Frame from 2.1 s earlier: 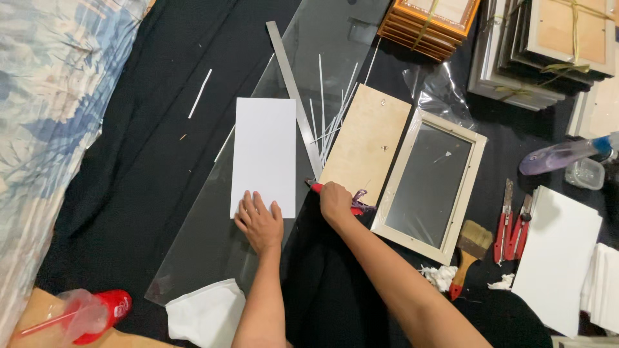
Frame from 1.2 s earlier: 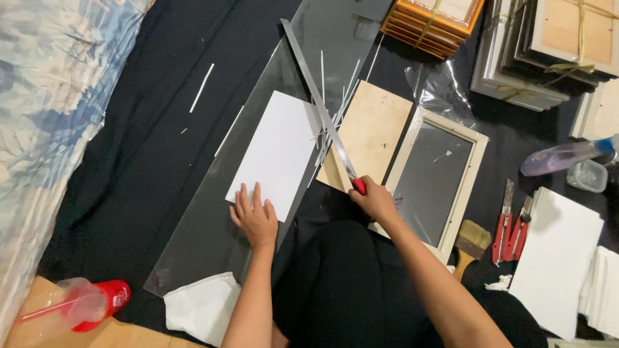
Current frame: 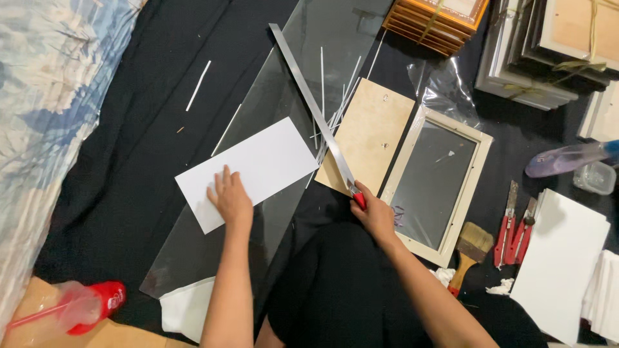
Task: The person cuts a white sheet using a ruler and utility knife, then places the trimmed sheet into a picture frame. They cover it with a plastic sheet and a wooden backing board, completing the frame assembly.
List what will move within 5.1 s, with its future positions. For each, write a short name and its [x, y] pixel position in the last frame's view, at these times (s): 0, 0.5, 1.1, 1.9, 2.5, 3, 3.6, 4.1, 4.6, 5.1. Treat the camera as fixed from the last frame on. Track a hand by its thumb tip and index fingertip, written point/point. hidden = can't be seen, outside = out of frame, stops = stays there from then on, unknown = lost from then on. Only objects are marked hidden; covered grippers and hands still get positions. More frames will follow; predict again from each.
long steel ruler: [324, 128] [294, 133] [291, 129] [286, 125] stops
red utility knife: [359, 198] [343, 205] [321, 177] [323, 181] [324, 181] stops
left hand: [238, 189]/[238, 175] [301, 158]/[289, 140] [300, 152]/[294, 137] [298, 146]/[286, 127] stops
right hand: [351, 205]/[356, 183] [339, 215]/[338, 187] [316, 188]/[315, 165] [322, 193]/[318, 166] [323, 193]/[319, 166] [322, 193]/[319, 167] [325, 195]/[326, 172] stops

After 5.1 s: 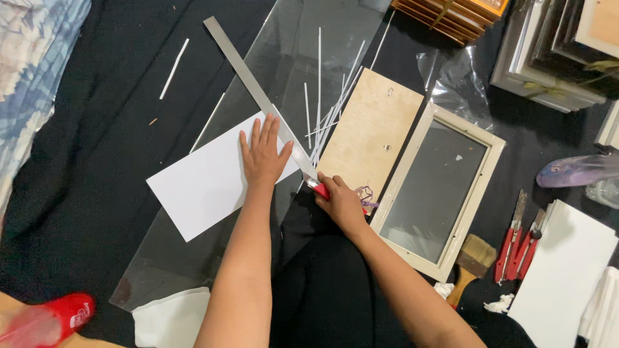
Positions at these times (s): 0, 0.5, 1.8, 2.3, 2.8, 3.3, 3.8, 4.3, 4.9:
red utility knife: [320, 189] [326, 175] [278, 116] [293, 138] [283, 109] [282, 118] [299, 143] [281, 109] [296, 137]
left hand: [292, 143]/[277, 120] [299, 155]/[276, 119] [295, 158]/[270, 116] [284, 156]/[271, 116] [297, 156]/[273, 116] [286, 156]/[272, 116] [297, 156]/[274, 116] [297, 155]/[274, 114] [285, 156]/[274, 117]
right hand: [318, 201]/[319, 176] [314, 186]/[324, 170] [273, 124]/[283, 123] [293, 149]/[299, 148] [278, 116]/[291, 116] [279, 126]/[289, 126] [298, 150]/[307, 149] [281, 119]/[292, 118] [295, 148]/[303, 150]

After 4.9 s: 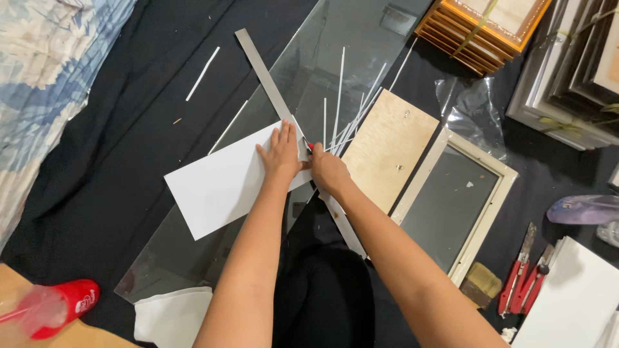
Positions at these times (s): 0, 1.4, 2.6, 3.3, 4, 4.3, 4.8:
red utility knife: [311, 148] [306, 118] [326, 177] [324, 150] [303, 135] [314, 157] [331, 187]
right hand: [310, 158]/[317, 160] [305, 126]/[313, 131] [324, 186]/[332, 188] [318, 159]/[328, 163] [300, 142]/[309, 146] [311, 167]/[320, 169] [327, 196]/[335, 198]

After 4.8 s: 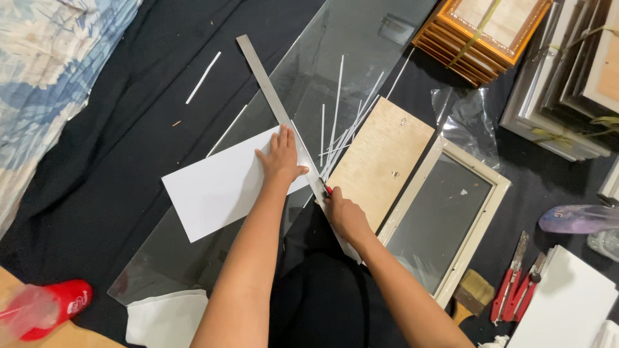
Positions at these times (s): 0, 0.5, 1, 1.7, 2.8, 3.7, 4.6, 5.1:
white rectangular sheet: [238, 178] [238, 178] [238, 178] [238, 178] [238, 178] [237, 184] [249, 168] [250, 167]
long steel ruler: [295, 136] [294, 137] [293, 136] [293, 139] [294, 140] [297, 145] [342, 141] [355, 139]
red utility knife: [329, 191] [305, 130] [305, 142] [330, 193] [333, 199] [332, 194] [372, 197] [371, 198]
left hand: [306, 170]/[290, 132] [298, 170]/[290, 131] [288, 168]/[290, 132] [306, 171]/[290, 132] [305, 170]/[290, 131] [282, 202]/[263, 191] [282, 200]/[271, 188] [270, 203]/[258, 192]
right hand: [325, 201]/[333, 203] [302, 137]/[312, 142] [302, 150]/[311, 153] [328, 202]/[334, 205] [330, 208]/[339, 210] [320, 212]/[336, 202] [357, 215]/[368, 213] [356, 214]/[369, 212]

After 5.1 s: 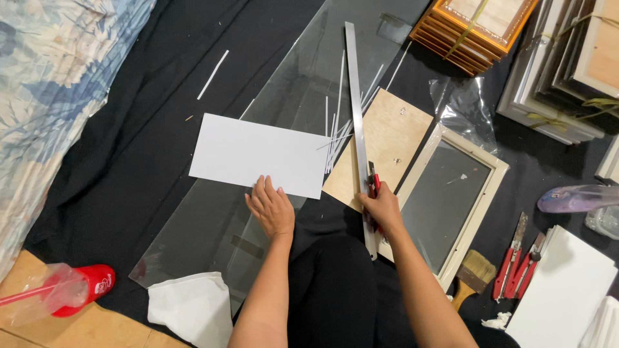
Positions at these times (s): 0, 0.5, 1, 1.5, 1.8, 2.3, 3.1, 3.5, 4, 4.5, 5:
white rectangular sheet: [259, 156] [259, 161] [250, 167] [252, 165] [255, 177] [247, 178] stops
long steel ruler: [358, 127] [360, 131] [359, 130] [361, 131] [360, 131] [360, 130] [355, 131] [308, 125] [297, 143] stops
red utility knife: [375, 183] [371, 181] [371, 180] [371, 180] [371, 179] [371, 178] [365, 180] [339, 186] [327, 189] [329, 194] [331, 194]
left hand: [279, 189]/[268, 179] [295, 187]/[278, 185] [254, 211]/[252, 175] [268, 208]/[254, 167] [250, 203]/[254, 178] [276, 178]/[258, 150] [301, 172]/[285, 155] [304, 171]/[287, 154] [305, 153]/[293, 133] stops
right hand: [361, 197]/[373, 196] [357, 196]/[372, 194] [356, 195]/[371, 193] [356, 196]/[371, 194] [356, 195]/[371, 193] [355, 194]/[371, 193] [353, 197]/[367, 192] [332, 203]/[342, 191] [328, 208]/[329, 179] [332, 208]/[332, 183] [332, 209]/[332, 184]

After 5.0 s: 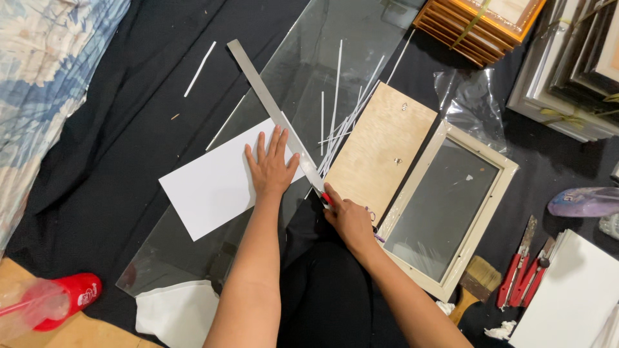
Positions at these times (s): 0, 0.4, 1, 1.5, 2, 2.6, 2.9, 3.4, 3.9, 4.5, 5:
red utility knife: [326, 198] [326, 198] [328, 199] [328, 199] [329, 200] [329, 201] [331, 165] [290, 118] [289, 124] [306, 150] [288, 119]
left hand: [297, 156]/[285, 132] [298, 155]/[286, 132] [298, 155]/[287, 132] [298, 155]/[287, 131] [299, 155]/[287, 131] [305, 167]/[284, 130] [305, 168]/[284, 129] [303, 169]/[284, 128] [274, 161]/[284, 132] [297, 167]/[282, 130] [304, 168]/[284, 130]
right hand: [327, 214]/[327, 187] [327, 215]/[328, 187] [327, 214]/[329, 186] [328, 214]/[329, 186] [328, 214]/[329, 187] [327, 215]/[329, 188] [322, 174]/[332, 171] [288, 124]/[298, 128] [286, 132]/[296, 135] [302, 158]/[313, 162] [286, 125]/[296, 130]

